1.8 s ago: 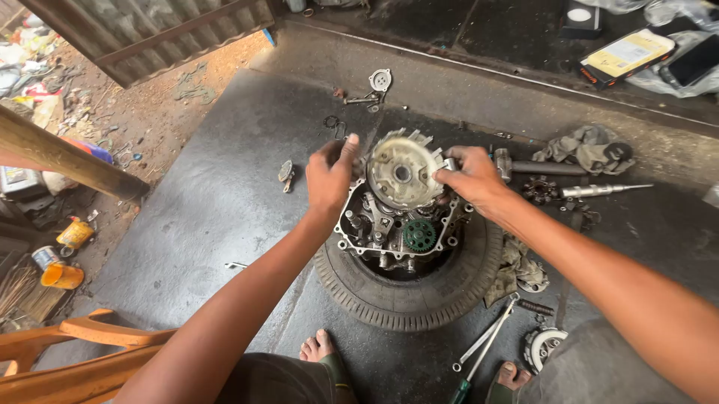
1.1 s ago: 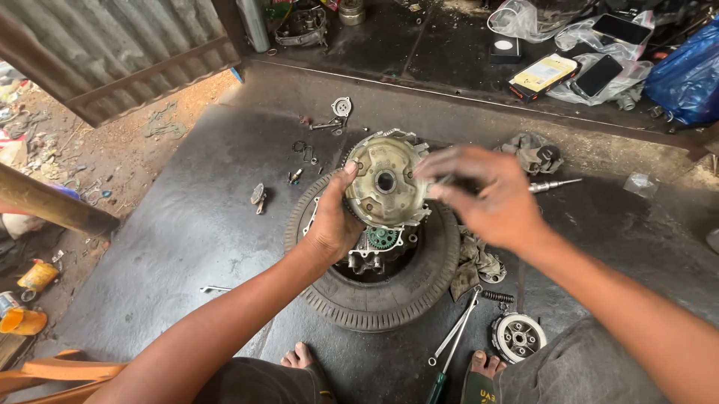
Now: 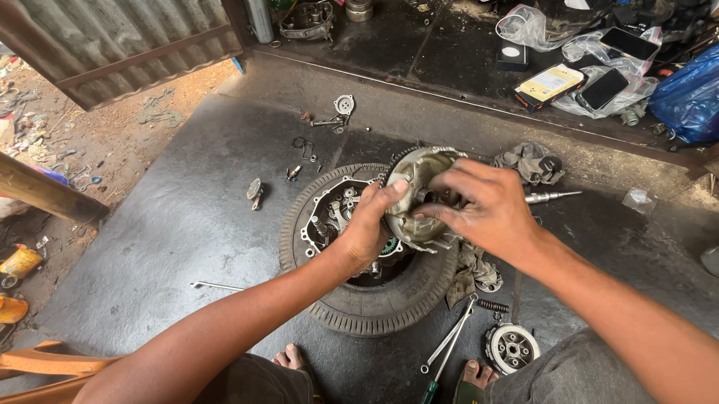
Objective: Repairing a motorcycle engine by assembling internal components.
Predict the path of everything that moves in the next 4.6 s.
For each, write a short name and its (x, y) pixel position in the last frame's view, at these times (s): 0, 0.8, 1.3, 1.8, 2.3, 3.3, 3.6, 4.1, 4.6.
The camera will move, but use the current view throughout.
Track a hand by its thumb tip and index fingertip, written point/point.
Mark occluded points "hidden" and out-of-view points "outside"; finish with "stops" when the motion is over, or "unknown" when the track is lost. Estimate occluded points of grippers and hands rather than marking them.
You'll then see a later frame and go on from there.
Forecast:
silver round clutch basket: (427, 198) (414, 192) (382, 200) (359, 209) (356, 207) (357, 210) (357, 215) stops
left hand: (400, 188)/(398, 186) (380, 168)/(402, 182) (374, 204)/(349, 170) (347, 209)/(329, 189) (345, 207)/(329, 191) (350, 212)/(330, 198) (349, 216)/(328, 198) (348, 216)/(329, 201) (349, 218)/(332, 206)
right hand: (420, 215)/(430, 187) (411, 195)/(425, 157) (383, 202)/(406, 165) (359, 211)/(375, 184) (356, 207)/(368, 186) (359, 210)/(371, 188) (359, 214)/(365, 198) stops

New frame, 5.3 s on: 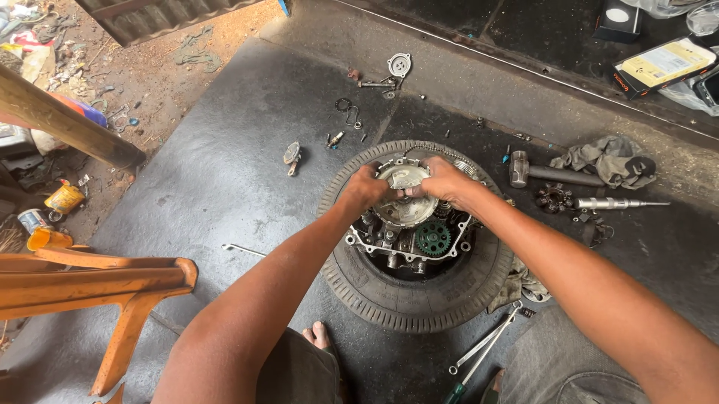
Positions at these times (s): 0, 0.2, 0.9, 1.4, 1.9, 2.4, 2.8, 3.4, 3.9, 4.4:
left hand: (402, 195)/(375, 165) (404, 195)/(375, 165) (405, 195)/(383, 173) (406, 195)/(404, 190) (400, 192)/(404, 192) (403, 193)/(402, 194) (400, 192)/(396, 195) (395, 197)/(399, 196) (367, 189)/(363, 177) (374, 192)/(365, 185)
right hand: (408, 195)/(408, 177) (408, 195)/(408, 174) (421, 185)/(427, 160) (497, 210)/(496, 181) (516, 237)/(508, 208) (552, 254)/(544, 227) (551, 261)/(543, 233) (563, 285)/(552, 256) (438, 208)/(446, 185) (435, 197)/(436, 187)

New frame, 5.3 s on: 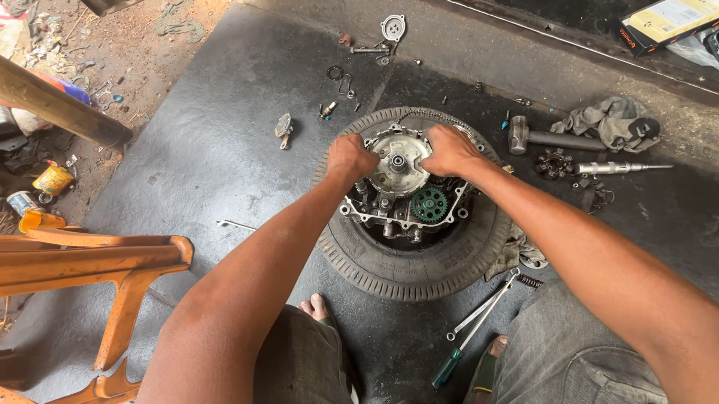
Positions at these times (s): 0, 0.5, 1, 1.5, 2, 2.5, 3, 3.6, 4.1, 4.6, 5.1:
silver round clutch basket: (398, 163) (398, 161) (399, 162) (399, 162) (401, 158) (404, 161) (410, 159) (414, 154) (406, 147) stops
long green-handled screwdriver: (474, 331) (474, 331) (474, 331) (474, 331) (474, 331) (473, 328) (488, 314) (499, 53) (457, 55) (439, 79) (422, 74)
left hand: (371, 158)/(363, 156) (370, 158)/(362, 151) (379, 160)/(362, 151) (405, 167)/(363, 153) (399, 164)/(357, 153) (394, 181)/(358, 176) (380, 188)/(373, 147) (383, 207)/(407, 163) (387, 195)/(395, 174) (384, 192)/(401, 175) (383, 194)/(387, 191)
right hand: (435, 162)/(432, 151) (431, 162)/(408, 122) (431, 158)/(405, 123) (427, 161)/(411, 119) (530, 226)/(524, 200) (473, 318)/(488, 319) (486, 309)/(496, 309) (515, 17)/outside (440, 73)/(447, 54) (434, 96)/(434, 84) (422, 106)/(418, 90)

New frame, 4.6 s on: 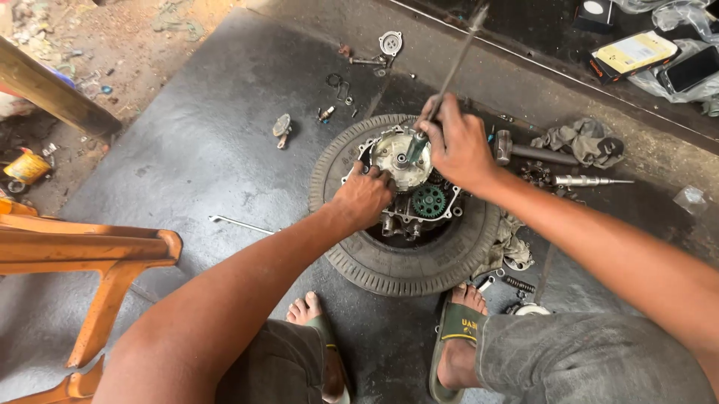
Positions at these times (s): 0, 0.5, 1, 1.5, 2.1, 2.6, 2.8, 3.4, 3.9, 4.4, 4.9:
long green-handled screwdriver: (440, 95) (423, 90) (453, 83) (447, 70) (398, 121) (405, 123) (433, 66) (448, 64) (442, 69) (450, 72) (416, 107)
left hand: (375, 200)/(391, 185) (373, 202)/(377, 200) (386, 189)/(381, 195) (374, 183)/(369, 192) (370, 191)/(370, 193) (369, 188)/(365, 195) (366, 189)/(366, 197) (372, 187)/(368, 194) (383, 196)/(376, 191) (385, 195)/(377, 191) (372, 189)/(373, 190)
right hand: (430, 112)/(431, 101) (418, 121)/(415, 106) (436, 110)/(438, 91) (427, 88)/(436, 68) (404, 129)/(401, 121) (410, 128)/(406, 126) (420, 76)/(422, 73) (423, 78)/(427, 87) (410, 97)/(411, 103) (415, 98)/(419, 101) (408, 122)/(410, 112)

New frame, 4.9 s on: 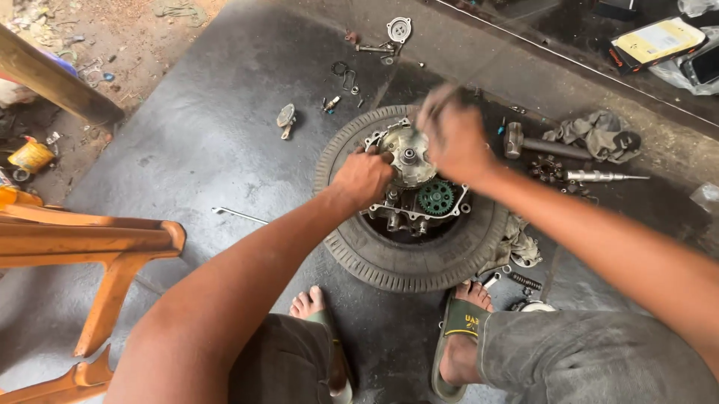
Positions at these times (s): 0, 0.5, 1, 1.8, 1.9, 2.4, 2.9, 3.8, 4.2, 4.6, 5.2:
long green-handled screwdriver: (438, 103) (430, 115) (423, 112) (493, 42) (468, 56) (436, 130) (438, 129) (447, 104) (434, 101) (454, 76) (416, 109)
left hand: (382, 182)/(383, 183) (377, 182)/(377, 183) (375, 180)/(382, 182) (386, 147)/(367, 125) (388, 149)/(369, 142) (379, 152)/(371, 145) (381, 149)/(374, 145) (378, 139)/(372, 149) (375, 136)/(371, 142) (374, 131)/(373, 143) (380, 139)/(367, 149)
right hand: (424, 115)/(427, 104) (419, 128)/(420, 122) (415, 120)/(416, 117) (474, 50)/(473, 48) (454, 97)/(460, 102) (443, 158)/(454, 157) (437, 153)/(452, 154) (417, 131)/(416, 131) (417, 119)/(410, 120) (421, 103)/(417, 107) (405, 122)/(405, 120)

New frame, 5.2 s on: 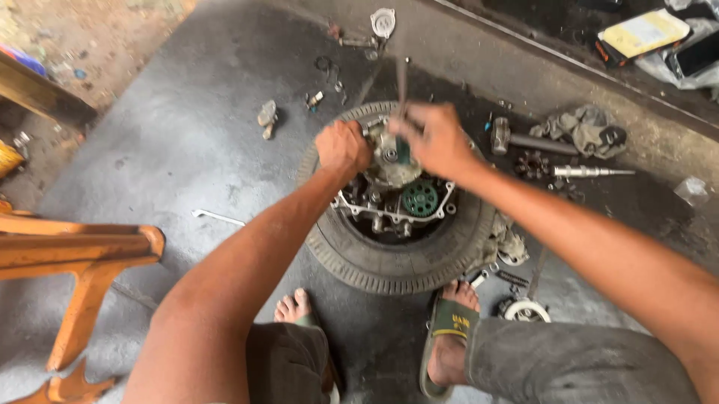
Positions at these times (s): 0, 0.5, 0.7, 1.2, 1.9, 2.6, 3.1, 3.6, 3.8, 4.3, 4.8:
long green-handled screwdriver: (402, 110) (424, 126) (416, 119) (415, 112) (436, 80) (436, 76) (424, 97) (419, 85) (444, 67) (425, 94) (401, 96)
right hand: (391, 124)/(391, 121) (406, 165)/(436, 147) (429, 154)/(433, 137) (436, 152)/(435, 140) (406, 108)/(406, 113) (399, 101)/(400, 107) (403, 119)/(405, 123) (401, 106)/(401, 110) (411, 90)/(408, 96) (403, 123)/(403, 124) (395, 129)/(395, 129)

